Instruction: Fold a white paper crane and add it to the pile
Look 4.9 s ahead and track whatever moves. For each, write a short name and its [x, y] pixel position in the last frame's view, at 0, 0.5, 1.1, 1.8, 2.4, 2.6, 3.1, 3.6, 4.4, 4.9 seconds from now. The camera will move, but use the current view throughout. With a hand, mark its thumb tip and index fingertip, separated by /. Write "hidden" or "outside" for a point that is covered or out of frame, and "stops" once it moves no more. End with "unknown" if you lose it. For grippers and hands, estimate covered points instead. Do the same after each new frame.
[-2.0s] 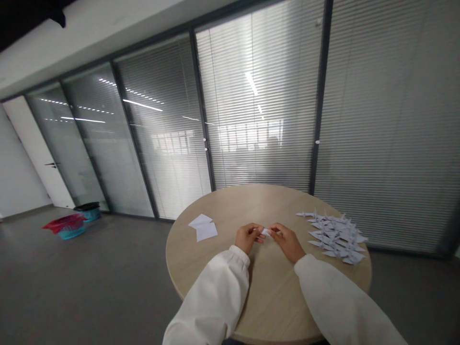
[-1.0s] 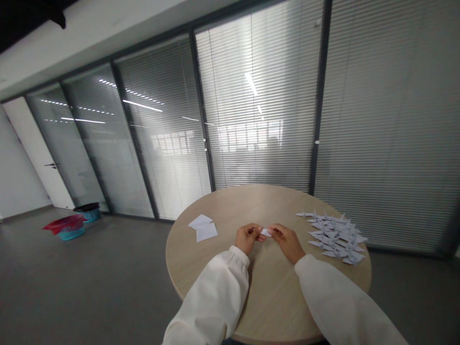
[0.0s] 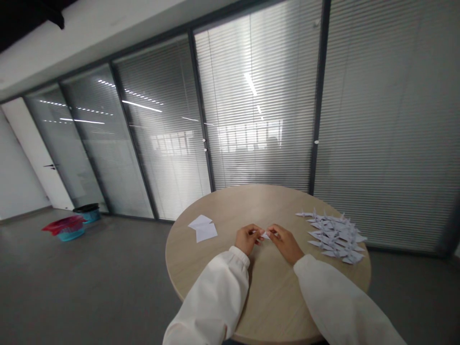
left hand: [264, 230]/[264, 234] [265, 231]/[265, 234] [264, 229]/[264, 234] [268, 234]/[267, 237] stops

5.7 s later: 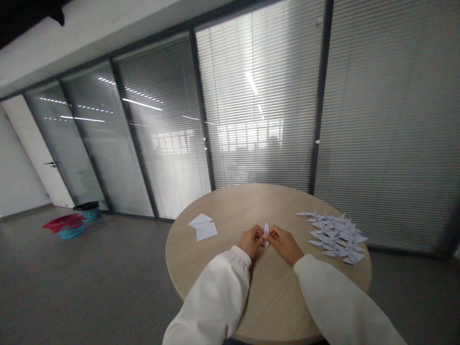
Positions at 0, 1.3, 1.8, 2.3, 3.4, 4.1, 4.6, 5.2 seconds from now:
left hand: [266, 237]/[266, 236] [266, 237]/[265, 234] [267, 236]/[264, 234] [267, 234]/[264, 231] [265, 233]/[264, 227] [268, 238]/[266, 238] [271, 240]/[271, 243] [274, 244]/[272, 248]

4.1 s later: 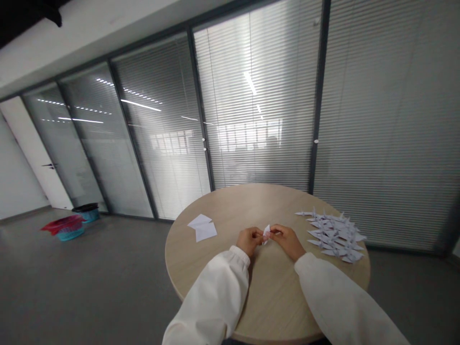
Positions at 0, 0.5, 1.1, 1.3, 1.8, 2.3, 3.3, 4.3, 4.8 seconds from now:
left hand: [267, 238]/[265, 238] [271, 240]/[271, 243] [273, 243]/[271, 247] [273, 244]/[270, 247] [272, 240]/[271, 246] [271, 238]/[268, 244] [269, 235]/[269, 237] [266, 232]/[270, 234] [267, 234]/[272, 234]
right hand: [268, 233]/[266, 235] [268, 233]/[269, 236] [271, 229]/[271, 233] [270, 229]/[271, 233] [269, 231]/[268, 235] [270, 232]/[264, 223] [269, 232]/[268, 231] stops

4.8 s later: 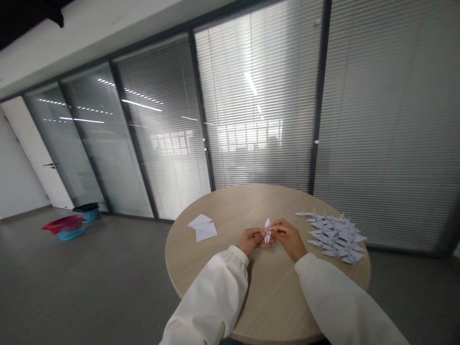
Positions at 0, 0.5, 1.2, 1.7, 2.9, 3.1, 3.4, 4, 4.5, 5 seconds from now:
left hand: [267, 234]/[271, 234] [264, 231]/[268, 230] [264, 230]/[268, 227] [267, 234]/[270, 234] [265, 233]/[269, 229] [265, 233]/[269, 229] [267, 235]/[272, 232] [266, 235]/[266, 236] [266, 233]/[262, 234] [261, 232]/[259, 228]
right hand: [270, 231]/[266, 228] [269, 233]/[262, 228] [270, 234]/[259, 227] [270, 230]/[267, 230] [271, 228]/[267, 229] [271, 228]/[267, 229] [271, 228]/[269, 231] [269, 229]/[268, 232] [269, 231]/[268, 231] [265, 239]/[261, 239]

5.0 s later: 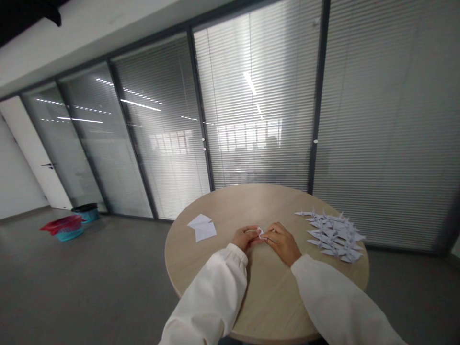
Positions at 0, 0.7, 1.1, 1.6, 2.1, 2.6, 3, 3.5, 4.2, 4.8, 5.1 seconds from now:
right hand: [264, 238]/[260, 239] [263, 240]/[261, 239] [265, 237]/[263, 238] [264, 236]/[265, 236] [264, 237]/[268, 236] [263, 238]/[267, 237] [262, 239]/[263, 240] [263, 239]/[265, 249] [263, 237]/[263, 249] [263, 237]/[263, 247] [264, 234]/[263, 244]

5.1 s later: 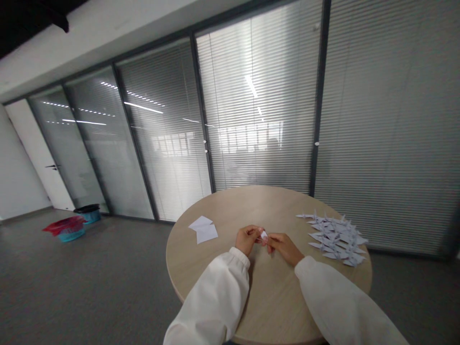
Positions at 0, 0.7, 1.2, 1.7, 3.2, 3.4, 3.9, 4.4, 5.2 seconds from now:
right hand: [265, 237]/[264, 247] [269, 234]/[269, 242] [269, 234]/[268, 239] [265, 240]/[262, 237] [268, 237]/[267, 239] [268, 237]/[267, 239] [266, 239]/[265, 238] [267, 241]/[267, 244] [265, 245]/[266, 248]

